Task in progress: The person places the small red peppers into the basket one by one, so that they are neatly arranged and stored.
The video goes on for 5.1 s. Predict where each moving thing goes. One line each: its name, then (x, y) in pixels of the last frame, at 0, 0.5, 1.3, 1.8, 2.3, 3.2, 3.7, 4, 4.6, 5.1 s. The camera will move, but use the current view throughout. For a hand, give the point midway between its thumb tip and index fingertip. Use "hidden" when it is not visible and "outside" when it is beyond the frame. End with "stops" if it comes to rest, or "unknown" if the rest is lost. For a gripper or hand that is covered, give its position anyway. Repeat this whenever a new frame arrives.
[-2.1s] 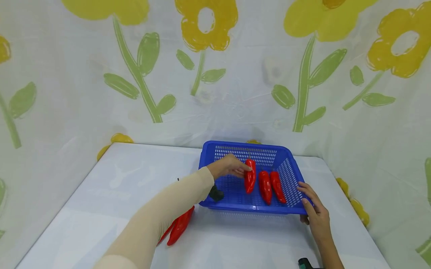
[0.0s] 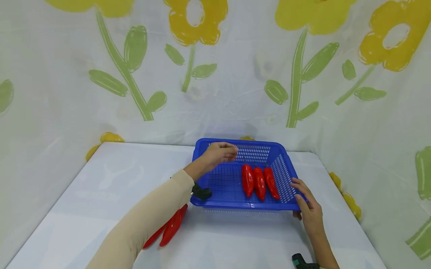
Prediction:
left hand: (237, 151) (231, 152) (195, 159) (177, 165) (164, 171) (153, 181) (151, 186) (150, 189) (150, 197) (155, 205)

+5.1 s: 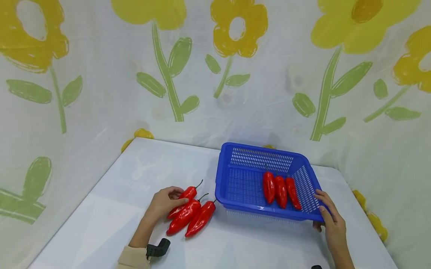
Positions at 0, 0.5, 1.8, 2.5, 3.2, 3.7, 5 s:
small red pepper: (183, 202) (179, 198) (182, 190) (204, 174) (228, 169) (241, 164) (257, 177)
left hand: (182, 199) (179, 195) (178, 185) (201, 169) (225, 163) (237, 158) (254, 170)

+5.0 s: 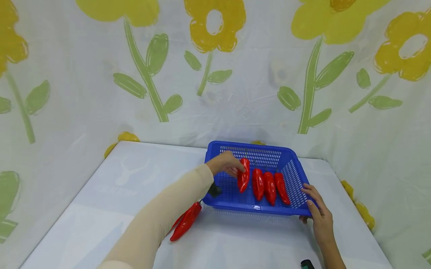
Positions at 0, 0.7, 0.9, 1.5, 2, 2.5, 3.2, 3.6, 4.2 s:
small red pepper: (243, 175) (245, 181) stops
left hand: (241, 169) (243, 176) (243, 176) (244, 177) (241, 169) (250, 169) (236, 168) (216, 170) (184, 186)

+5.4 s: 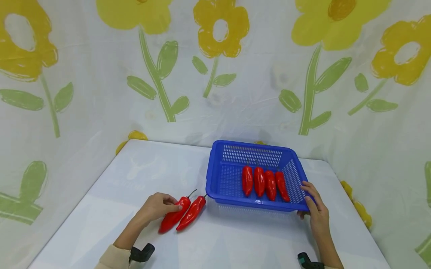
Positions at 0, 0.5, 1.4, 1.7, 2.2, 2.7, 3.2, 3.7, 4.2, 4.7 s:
small red pepper: (175, 214) (174, 201) (195, 174) (202, 168) (217, 163) (229, 163) (237, 166) (237, 171) (237, 176) (235, 178)
left hand: (176, 209) (174, 195) (189, 167) (197, 161) (212, 156) (225, 157) (234, 161) (233, 164) stops

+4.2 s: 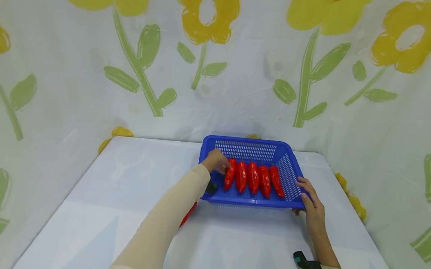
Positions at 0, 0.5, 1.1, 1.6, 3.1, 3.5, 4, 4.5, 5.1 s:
small red pepper: (189, 214) (189, 214) (189, 214) (189, 214) (189, 214) (181, 217) (182, 217) (171, 202) (181, 182)
left hand: (225, 165) (224, 164) (235, 164) (212, 161) (180, 209) (181, 214) (181, 215) (169, 199) (178, 177)

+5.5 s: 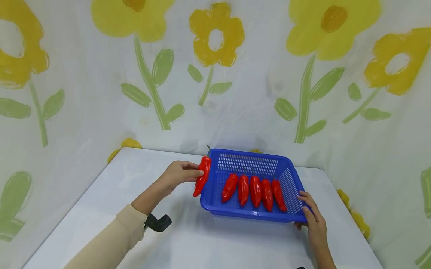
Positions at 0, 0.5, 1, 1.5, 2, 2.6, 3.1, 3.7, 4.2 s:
small red pepper: (202, 176) (217, 165) (225, 169) (225, 177) (226, 182) (226, 184) stops
left hand: (199, 171) (214, 162) (223, 168) (224, 171) (224, 179) (223, 180) (225, 175) (219, 171) (188, 180)

